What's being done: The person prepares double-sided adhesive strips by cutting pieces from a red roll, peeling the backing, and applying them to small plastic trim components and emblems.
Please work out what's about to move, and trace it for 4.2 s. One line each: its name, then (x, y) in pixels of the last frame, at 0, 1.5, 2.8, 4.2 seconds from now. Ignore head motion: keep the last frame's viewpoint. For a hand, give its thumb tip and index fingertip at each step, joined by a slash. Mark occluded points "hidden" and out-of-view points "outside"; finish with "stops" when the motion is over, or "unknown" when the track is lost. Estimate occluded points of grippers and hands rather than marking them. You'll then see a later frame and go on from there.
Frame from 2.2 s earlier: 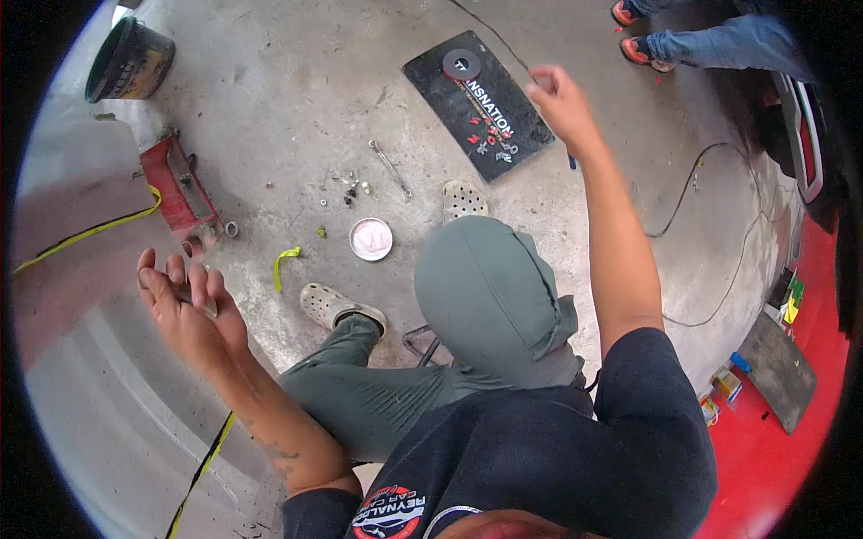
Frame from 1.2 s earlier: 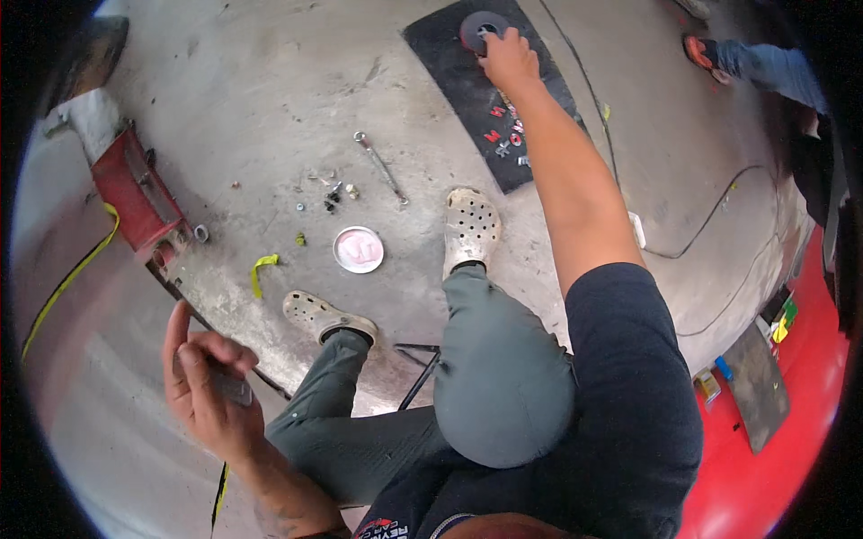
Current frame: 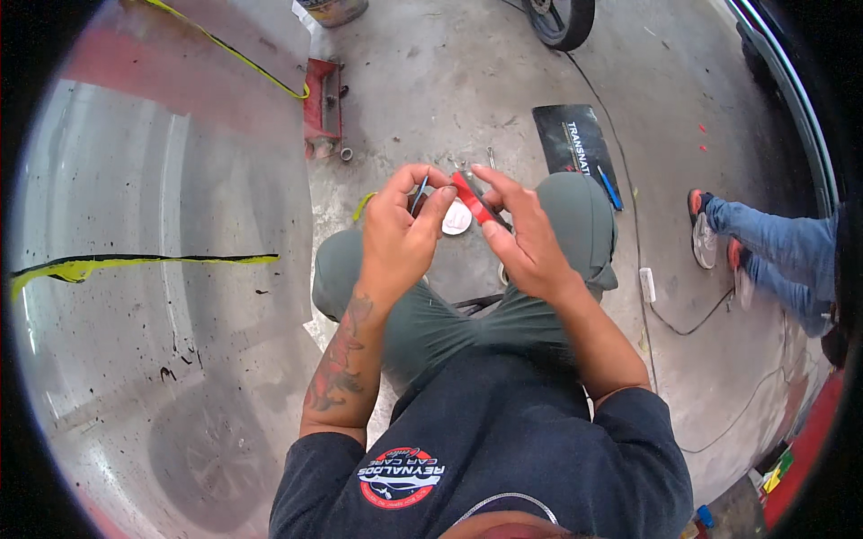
red double-sided tape roll: (475, 201) (398, 322) (395, 326) (399, 333)
MIVEC emblem badge: (419, 194) (367, 276) (365, 278) (360, 275)
left hand: (451, 185)/(445, 183) (346, 264)/(352, 255) (343, 268)/(351, 260) (331, 256)/(340, 253)
right hand: (484, 221)/(481, 177) (381, 278)/(386, 283) (375, 275)/(387, 286) (383, 284)/(403, 296)

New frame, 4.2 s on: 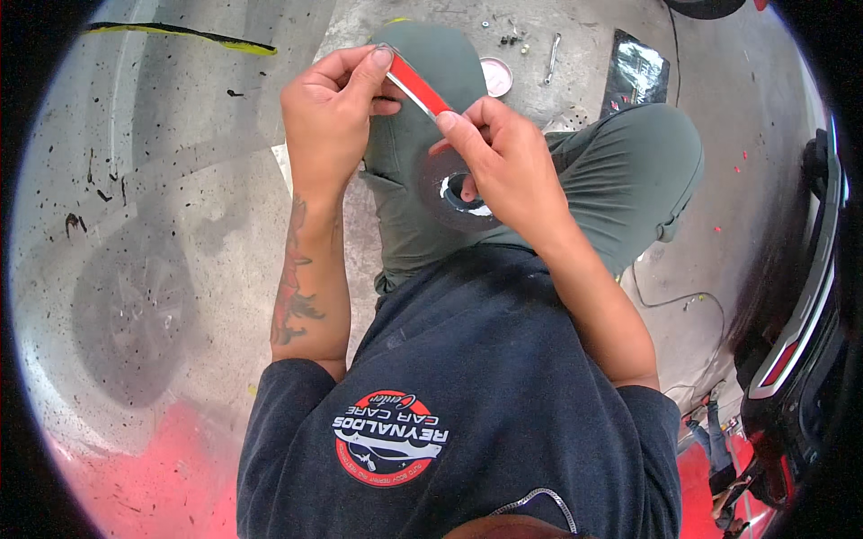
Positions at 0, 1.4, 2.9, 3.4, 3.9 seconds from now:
red double-sided tape roll: (461, 190) (448, 176) hidden (511, 155) (544, 137)
MIVEC emblem badge: (411, 89) (390, 83) hidden hidden (493, 135)
blue utility knife: hidden hidden (726, 156) (641, 126) (656, 148)
left hand: (382, 47)/(389, 52) (420, 86)/(418, 78) (498, 138)/(495, 133) (488, 146)/(481, 139) (506, 133)/(499, 138)
right hand: (445, 113)/(456, 140) (436, 109)/(434, 116) (585, 133)/(596, 118) (639, 134)/(639, 135) (658, 137)/(659, 134)

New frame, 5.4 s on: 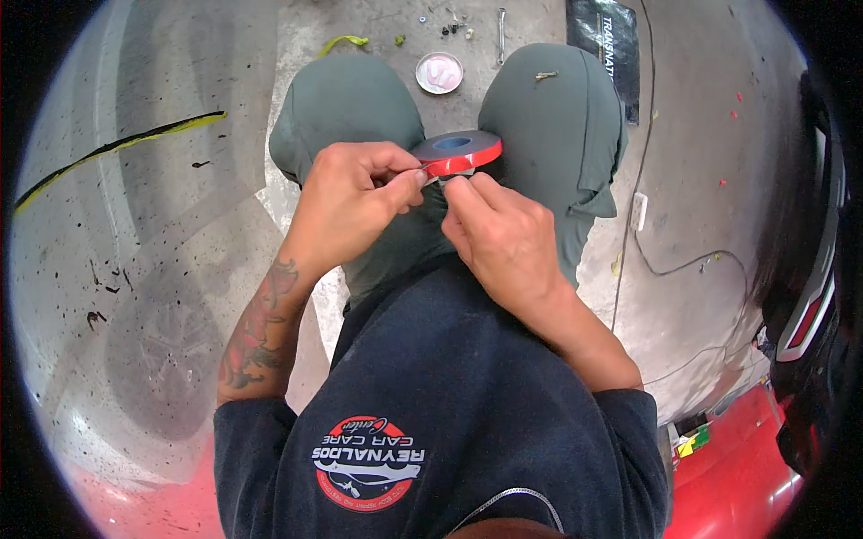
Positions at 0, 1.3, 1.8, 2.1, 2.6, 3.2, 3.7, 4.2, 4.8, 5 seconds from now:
red double-sided tape roll: (456, 151) (458, 151) (458, 154) (454, 179) (499, 200) (629, 159) stops
MIVEC emblem badge: (415, 174) (419, 178) (412, 170) (401, 184) (430, 203) (461, 98) (513, 113) (512, 150) (602, 184) (642, 222)
blue utility knife: (446, 181) (445, 182) (505, 171) (483, 179) (538, 219) (639, 229) (616, 208) (600, 221) (692, 297) (699, 307)
left hand: (417, 172)/(418, 175) (421, 171)/(420, 174) (412, 166)/(416, 169) (401, 183)/(402, 179) (411, 195)/(407, 185) (449, 60)/(462, 53) (515, 110)/(510, 82) (473, 74)/(496, 95) (536, 130)/(561, 124) (570, 177)/(599, 159)
right hand: (454, 207)/(463, 200) (454, 209)/(461, 195) (477, 180)/(486, 146) (458, 184)/(444, 155) (502, 220)/(496, 162) (587, 189)/(615, 152) (519, 153)/(522, 145) (530, 177)/(519, 157) (603, 207)/(587, 172) (659, 224)/(654, 192)

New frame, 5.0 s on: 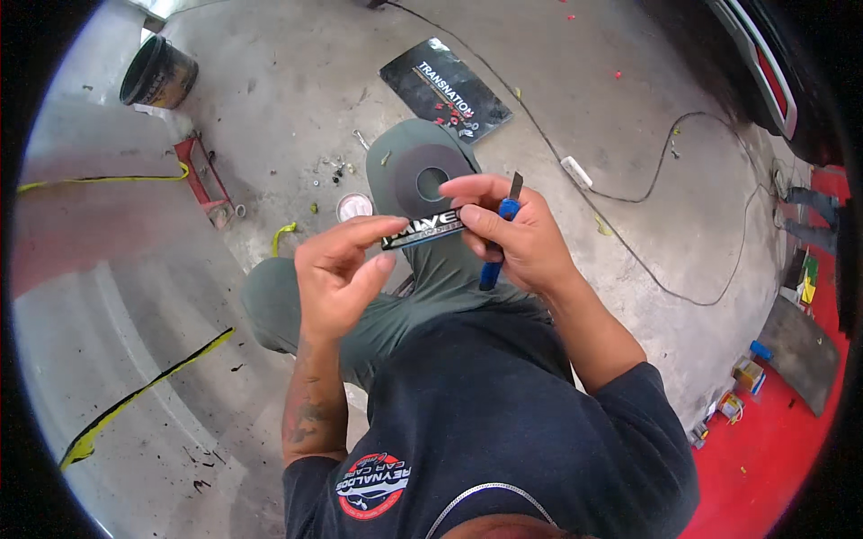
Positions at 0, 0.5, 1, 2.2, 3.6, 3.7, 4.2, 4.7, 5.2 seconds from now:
MIVEC emblem badge: (423, 229) (466, 202) (492, 168) (454, 89) stops
blue utility knife: (500, 236) (563, 216) (568, 204) (484, 135) (471, 175) (473, 174) (468, 168) stops
left hand: (384, 243)/(390, 216) (417, 201)/(416, 169) (382, 181)/(377, 160) (226, 269)/(229, 269) (340, 253)/(336, 223) (349, 262)/(343, 235) (386, 317)/(382, 307) (340, 256)/(340, 247) (337, 243)/(336, 235)
right hand: (464, 207)/(448, 190) (505, 197)/(498, 181) (523, 168)/(519, 160) (474, 114)/(479, 110) (467, 162)/(472, 154) (467, 162)/(471, 155) (477, 132)/(480, 126) (452, 137)/(458, 131) (455, 134)/(455, 130)

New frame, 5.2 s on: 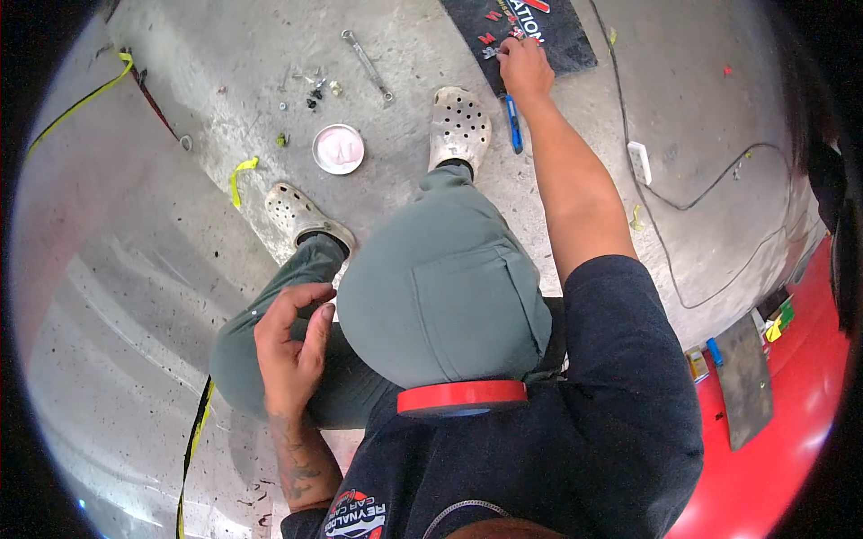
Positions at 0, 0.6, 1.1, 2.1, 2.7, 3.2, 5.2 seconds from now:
red double-sided tape roll: (461, 399) (461, 399) (461, 399) (396, 425) (399, 413) (401, 415) (413, 410)
small chrome emblem letter: (502, 54) hidden hidden hidden (346, 426) (359, 423) (376, 402)
left hand: (324, 303)/(321, 289) (278, 395)/(265, 330) (350, 375)/(358, 358) (378, 432)/(368, 437) (336, 422)/(310, 410) (362, 423)/(345, 413) (364, 409)/(366, 388)
right hand: (504, 51)/(505, 45) (573, 158)/(580, 144) (463, 407)/(453, 422) (399, 436)/(386, 423) (382, 420)/(380, 403) (372, 412)/(372, 404) (386, 415)/(398, 395)

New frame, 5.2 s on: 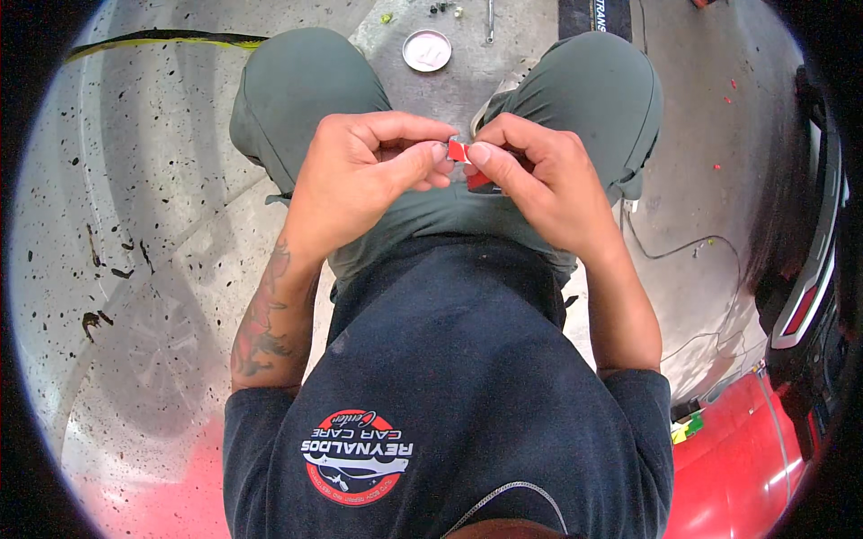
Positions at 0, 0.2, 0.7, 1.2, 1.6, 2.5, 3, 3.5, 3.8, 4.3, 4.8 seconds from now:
red double-sided tape roll: (485, 181) (485, 181) (488, 177) (477, 201) (457, 183) (467, 169) (472, 165) (478, 168) (490, 173) stops
small chrome emblem letter: (454, 146) (454, 146) (454, 139) (423, 115) (446, 127) (451, 129) (450, 137) (452, 139) (451, 141) (455, 143) (459, 144)
left hand: (439, 142)/(451, 128) (440, 142)/(452, 128) (440, 140)/(449, 127) (433, 119)/(443, 109) (434, 120)/(439, 110) (435, 133)/(442, 118) (432, 139)/(441, 126) (434, 144)/(441, 129) (434, 145)/(441, 130) (441, 146)/(444, 134) (446, 145)/(447, 135)
right hand: (478, 146)/(479, 155) (479, 142)/(480, 154) (479, 139)/(482, 151) (483, 138)/(472, 145) (465, 137)/(454, 139) (468, 141)/(460, 149) (461, 147)/(458, 150) (462, 154)/(465, 156) (464, 155)/(473, 158) stops

